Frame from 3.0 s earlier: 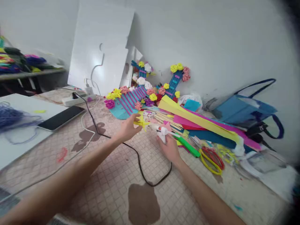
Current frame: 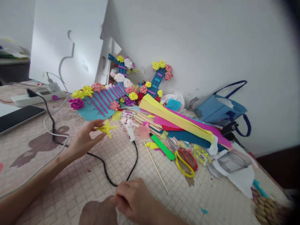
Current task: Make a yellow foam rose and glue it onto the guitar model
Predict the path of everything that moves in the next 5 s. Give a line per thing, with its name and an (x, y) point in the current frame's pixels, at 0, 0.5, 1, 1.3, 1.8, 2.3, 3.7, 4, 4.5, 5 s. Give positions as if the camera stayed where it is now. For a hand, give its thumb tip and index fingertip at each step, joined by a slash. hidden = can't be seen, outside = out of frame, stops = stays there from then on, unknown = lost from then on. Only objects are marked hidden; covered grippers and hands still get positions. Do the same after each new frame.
yellow foam flower: (106, 129) (110, 133) (111, 135) (113, 140) (119, 151) (123, 162) (122, 163) (123, 169) (122, 166) (120, 167)
wooden skewer: (156, 167) (156, 167) (156, 167) (156, 167) (156, 167) (156, 167) (139, 159) (134, 156) (139, 157) (132, 158)
left hand: (106, 132)/(104, 122) (108, 137)/(108, 127) (108, 139)/(109, 129) (110, 145)/(113, 133) (114, 156)/(119, 144) (118, 166)/(125, 154) (118, 167)/(126, 151) (118, 173)/(126, 161) (118, 170)/(127, 151) (117, 170)/(124, 163)
right hand: (114, 202)/(119, 203) (114, 198)/(118, 201) (115, 196)/(119, 202) (115, 194)/(118, 201) (127, 187)/(129, 194) (136, 176)/(137, 183) (138, 162)/(138, 158) (132, 159)/(128, 157) (134, 160)/(132, 162) (128, 164)/(127, 166)

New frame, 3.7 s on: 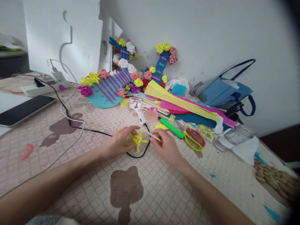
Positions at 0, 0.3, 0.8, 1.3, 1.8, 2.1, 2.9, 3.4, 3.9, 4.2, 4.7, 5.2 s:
yellow foam flower: (138, 140) (140, 144) (139, 141) (137, 143) (138, 140) (136, 136) stops
wooden skewer: (153, 136) (148, 133) (153, 133) (147, 135) (163, 128) (192, 117) (177, 121) (164, 127) (142, 135) stops
left hand: (135, 143)/(140, 129) (136, 148)/(142, 137) (136, 146)/(142, 128) (134, 146)/(140, 139) (133, 144)/(141, 128) (133, 140)/(138, 124) (133, 137)/(137, 123) (133, 139)/(137, 124) stops
right hand: (153, 139)/(152, 135) (147, 137)/(143, 135) (150, 136)/(148, 138) (144, 140)/(144, 142) (154, 131)/(155, 134) (178, 120)/(179, 122) (167, 126)/(166, 128) (158, 132)/(158, 129) (145, 140)/(144, 139) (147, 138)/(145, 137) stops

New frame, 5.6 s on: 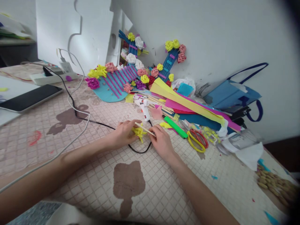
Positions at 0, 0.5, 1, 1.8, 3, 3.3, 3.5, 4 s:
wooden skewer: (147, 130) (156, 127) (193, 118) (148, 130) (163, 126) (160, 127) (159, 127) (154, 129)
left hand: (137, 136)/(141, 123) (137, 136)/(142, 123) (137, 135)/(141, 122) (139, 138)/(144, 125) (133, 127)/(134, 129) (136, 137)/(131, 135) (133, 133)/(133, 135) (138, 136)/(132, 134)
right hand: (150, 134)/(148, 134) (157, 129)/(154, 130) (186, 119)/(184, 121) (148, 136)/(149, 138) (160, 128)/(160, 134) (158, 131)/(157, 133) (158, 131)/(157, 136) (153, 133)/(152, 134)

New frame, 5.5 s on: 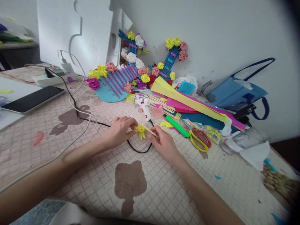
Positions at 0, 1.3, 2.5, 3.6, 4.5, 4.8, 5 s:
wooden skewer: (149, 130) (148, 135) (149, 136) (151, 138) (156, 138) stops
left hand: (134, 131)/(136, 127) (144, 142)/(144, 134) (140, 137)/(141, 136) stops
right hand: (149, 135)/(150, 135) (154, 136)/(149, 137) (153, 137)/(149, 138) (150, 139)/(148, 140) (146, 137)/(143, 138) stops

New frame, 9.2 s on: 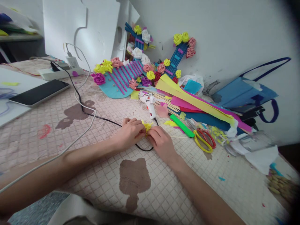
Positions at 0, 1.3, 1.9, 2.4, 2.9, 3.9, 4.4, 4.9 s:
right hand: (149, 135)/(146, 136) (150, 135)/(148, 136) (145, 139)/(146, 142) (150, 135)/(148, 135) (149, 134)/(148, 137) (146, 139)/(146, 144) (149, 135)/(149, 137) (148, 135)/(148, 138)

